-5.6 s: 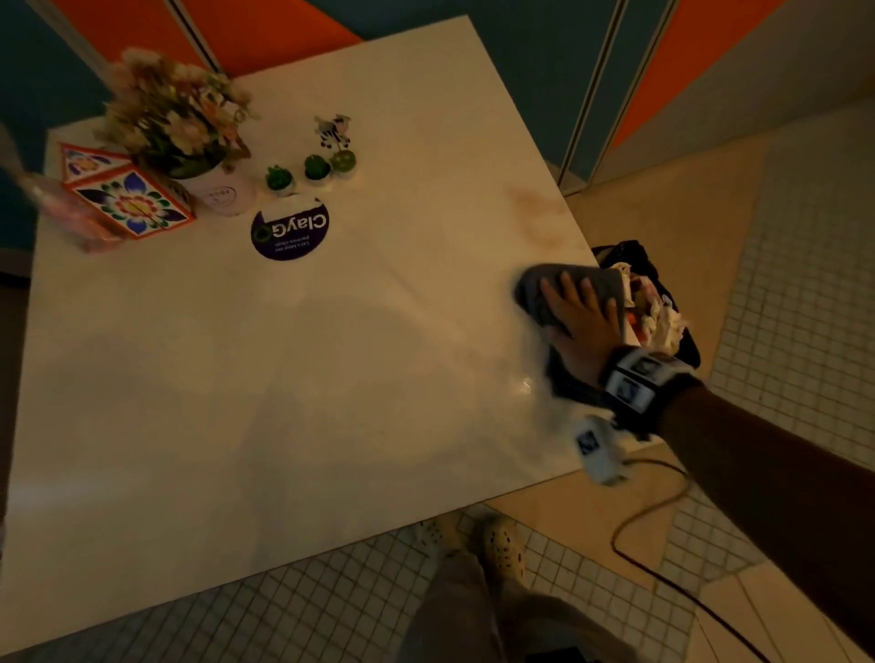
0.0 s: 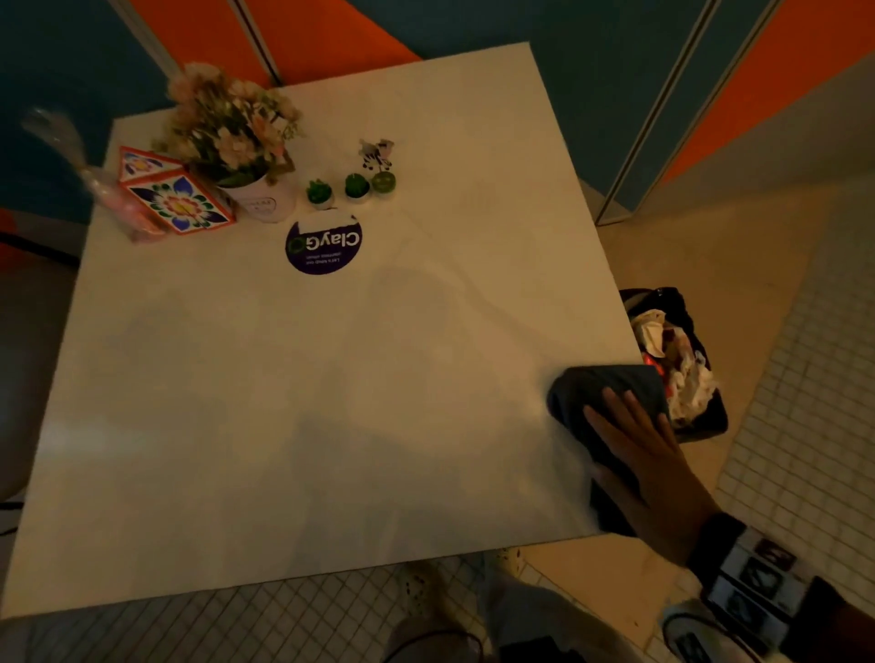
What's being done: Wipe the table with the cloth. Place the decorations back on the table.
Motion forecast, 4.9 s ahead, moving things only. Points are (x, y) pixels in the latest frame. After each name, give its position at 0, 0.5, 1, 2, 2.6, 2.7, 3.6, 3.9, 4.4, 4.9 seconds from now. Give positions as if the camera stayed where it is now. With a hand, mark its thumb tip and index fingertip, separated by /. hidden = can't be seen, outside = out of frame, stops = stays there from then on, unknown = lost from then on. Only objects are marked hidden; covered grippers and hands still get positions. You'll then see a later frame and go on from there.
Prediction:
small pot with zebra figure: (381, 174) (381, 174) (381, 174) (419, 190) (433, 211) (434, 211) (435, 213) (443, 213) stops
small green succulent in white pot: (357, 187) (357, 187) (357, 187) (357, 187) (357, 187) (357, 187) (364, 186) (403, 218) stops

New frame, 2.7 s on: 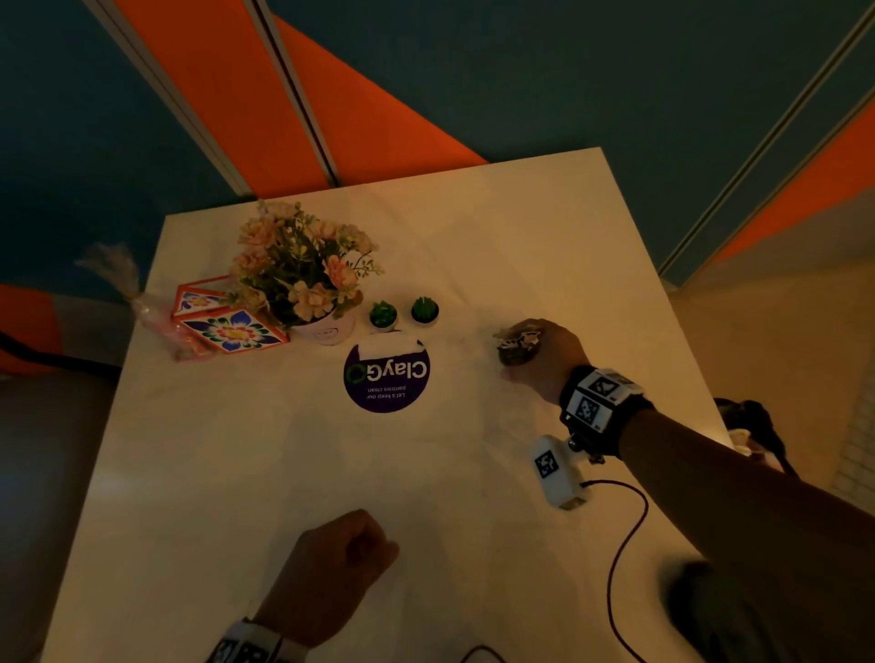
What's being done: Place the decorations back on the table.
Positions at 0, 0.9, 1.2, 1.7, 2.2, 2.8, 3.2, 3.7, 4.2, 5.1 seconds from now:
small pot with zebra figure: (517, 347) (517, 349) (527, 352) (531, 354) stops
small green succulent in white pot: (424, 310) (436, 314) (484, 359) (489, 365) stops
small green succulent in white pot: (383, 316) (383, 316) (383, 316) (383, 316) (383, 316) (386, 318) (388, 319) (455, 368) stops
left hand: (396, 549)/(378, 560) (436, 320)/(441, 293) (492, 371)/(492, 325) (495, 377)/(490, 340) (499, 369)/(493, 342) (393, 336)/(399, 295) (384, 338)/(397, 309) (463, 377)/(463, 350) (469, 386)/(465, 336) (391, 377)/(381, 374)
right hand: (500, 370)/(511, 338) (503, 371)/(518, 340) (514, 373)/(526, 342) (520, 369)/(530, 344) (524, 369)/(531, 345) (519, 375)/(524, 342) (524, 371)/(530, 343) (525, 372)/(532, 342) (527, 370)/(535, 340) (560, 361)/(576, 318)

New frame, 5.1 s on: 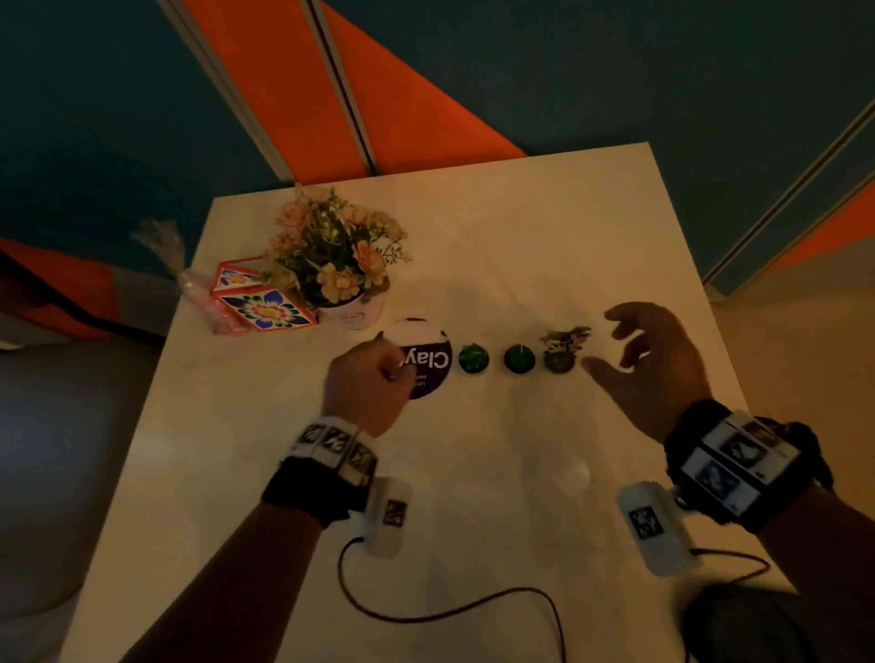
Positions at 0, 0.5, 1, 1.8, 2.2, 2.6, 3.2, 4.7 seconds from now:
pot of pink flowers: (336, 260) (336, 260) (350, 264) (395, 317) (399, 314) (388, 314) stops
colorful house-shaped box: (262, 299) (262, 299) (262, 299) (262, 299) (262, 299) (262, 299) (271, 294) (321, 347)
left hand: (411, 364)/(402, 360) (348, 322)/(323, 300) (364, 327)/(346, 310) (400, 373)/(373, 350) (402, 371)/(369, 347) (278, 342)/(267, 315) (250, 314)/(241, 253) (283, 368)/(287, 311)
right hand: (584, 360)/(604, 318) (378, 324)/(394, 289) (412, 318)/(386, 291) (436, 371)/(422, 349) (440, 374)/(433, 346) (432, 403)/(443, 371) (263, 402)/(269, 359) (315, 356)/(326, 300)

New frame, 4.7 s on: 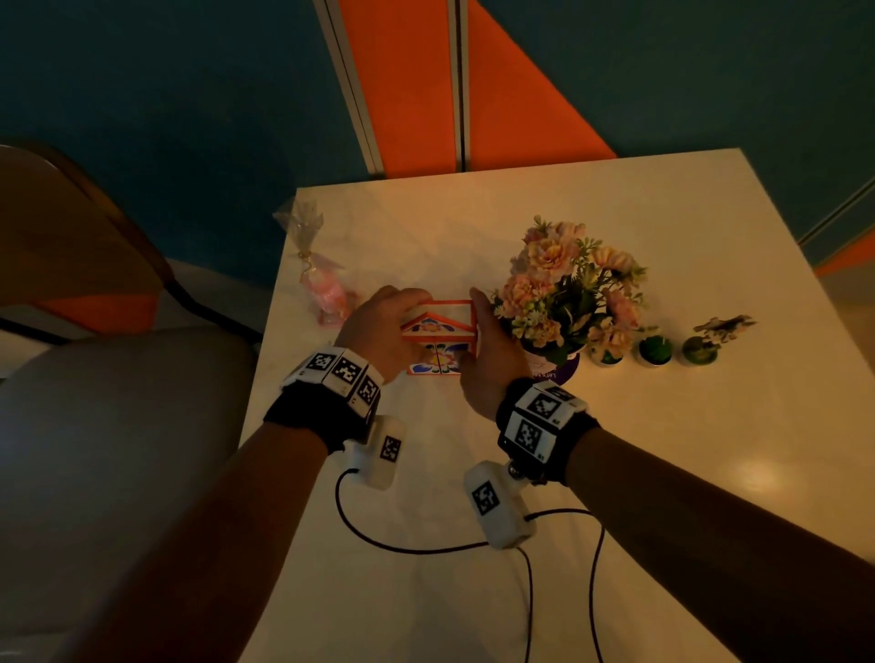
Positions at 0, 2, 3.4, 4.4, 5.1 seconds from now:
pink item in clear gift bag: (325, 291) hidden (352, 333) (354, 342) (354, 342)

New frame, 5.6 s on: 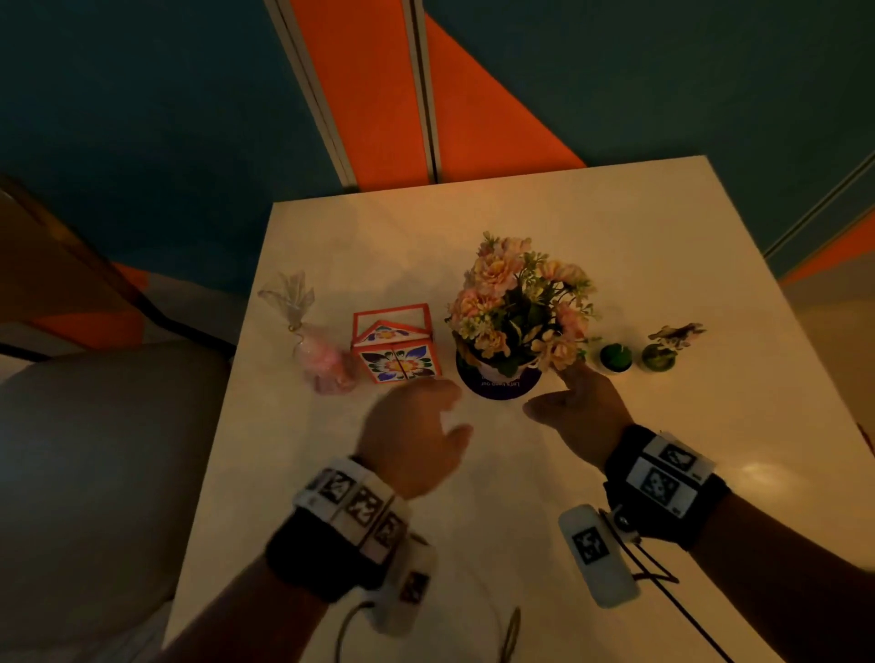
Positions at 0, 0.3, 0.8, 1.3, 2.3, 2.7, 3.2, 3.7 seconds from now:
left hand: (470, 415)/(459, 378) (501, 399)/(481, 357) (508, 368)/(483, 354) (502, 380)/(488, 356) (575, 371)/(572, 337) (575, 369)/(576, 339) (620, 413)/(623, 381) (620, 365)/(620, 325)
right hand: (527, 405)/(537, 350) (537, 382)/(551, 381) (515, 362)/(519, 346) (522, 388)/(526, 351) (619, 376)/(618, 338) (615, 369)/(615, 337) (688, 402)/(698, 389) (662, 365)/(666, 354)

